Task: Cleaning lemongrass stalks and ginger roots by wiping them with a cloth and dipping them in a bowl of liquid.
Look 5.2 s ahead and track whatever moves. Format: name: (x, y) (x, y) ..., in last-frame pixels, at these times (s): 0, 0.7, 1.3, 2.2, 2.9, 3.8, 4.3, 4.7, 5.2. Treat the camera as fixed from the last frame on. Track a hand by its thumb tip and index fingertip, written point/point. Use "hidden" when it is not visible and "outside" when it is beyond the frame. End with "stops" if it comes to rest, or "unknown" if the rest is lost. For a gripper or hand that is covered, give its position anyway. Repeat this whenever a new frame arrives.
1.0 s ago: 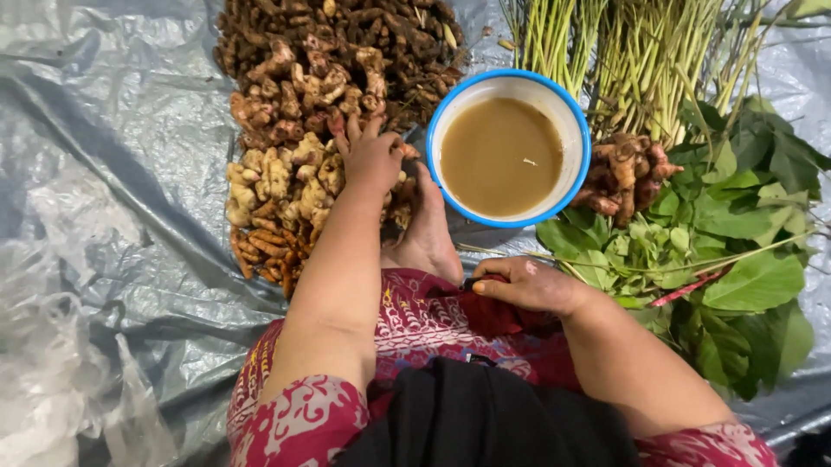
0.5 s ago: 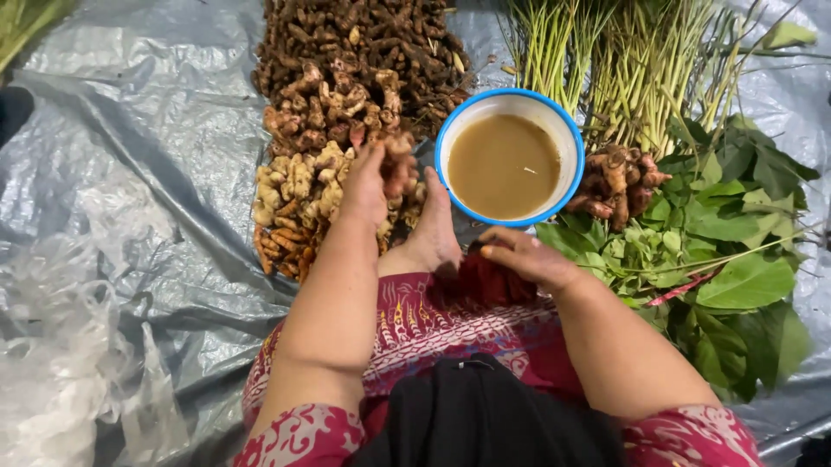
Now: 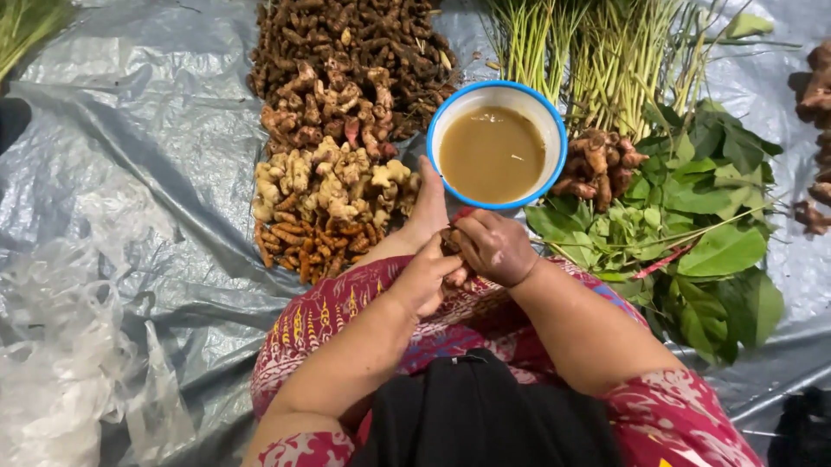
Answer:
dark red cloth: (465, 223) (480, 253) (481, 205) (472, 229) (514, 254) (637, 210) (654, 229) (620, 211) (614, 184)
knobby reddish ginger root: (454, 257) (453, 230) (459, 244) (465, 253) (461, 240) (648, 164) (638, 206) (627, 163) hidden
left hand: (463, 261)/(458, 238) (466, 245)/(453, 219) (433, 232)/(457, 240) (472, 269)/(466, 261) (458, 258)/(454, 250) (462, 256)/(470, 235) (464, 258)/(471, 239) (464, 258)/(469, 239) (401, 194)/(404, 184)
right hand: (453, 234)/(454, 223) (493, 209)/(476, 214) (484, 222)/(483, 205) (491, 217)/(478, 222) (510, 224)/(493, 212) (673, 192)/(667, 185) (664, 198)/(673, 205) (625, 184)/(640, 158) (644, 170)/(644, 151)

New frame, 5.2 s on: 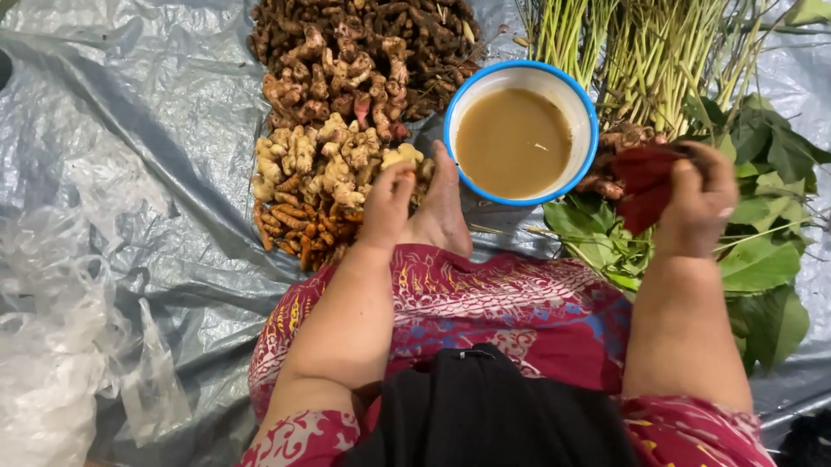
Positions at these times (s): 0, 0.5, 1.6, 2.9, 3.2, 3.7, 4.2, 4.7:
dark red cloth: (645, 182) (509, 262) (505, 240) (522, 233) (462, 295) (510, 354) (555, 324) (588, 351)
knobby tan ginger root: (396, 66) (396, 66) (388, 42) (466, 287) (467, 339) (474, 351) (581, 314) (588, 340)
left hand: (413, 178)/(416, 167) (368, 131)/(364, 118) (389, 63)/(375, 63) (447, 265)/(440, 245) (468, 299)/(462, 286) (459, 339)/(451, 312) (371, 223)/(369, 224) (377, 199)/(375, 191)
right hand: (681, 169)/(684, 148) (514, 246)/(508, 228) (513, 218)/(504, 206) (521, 262)/(513, 237) (476, 305)/(478, 300) (530, 328)/(499, 300) (580, 304)/(578, 284) (585, 327)/(576, 297)

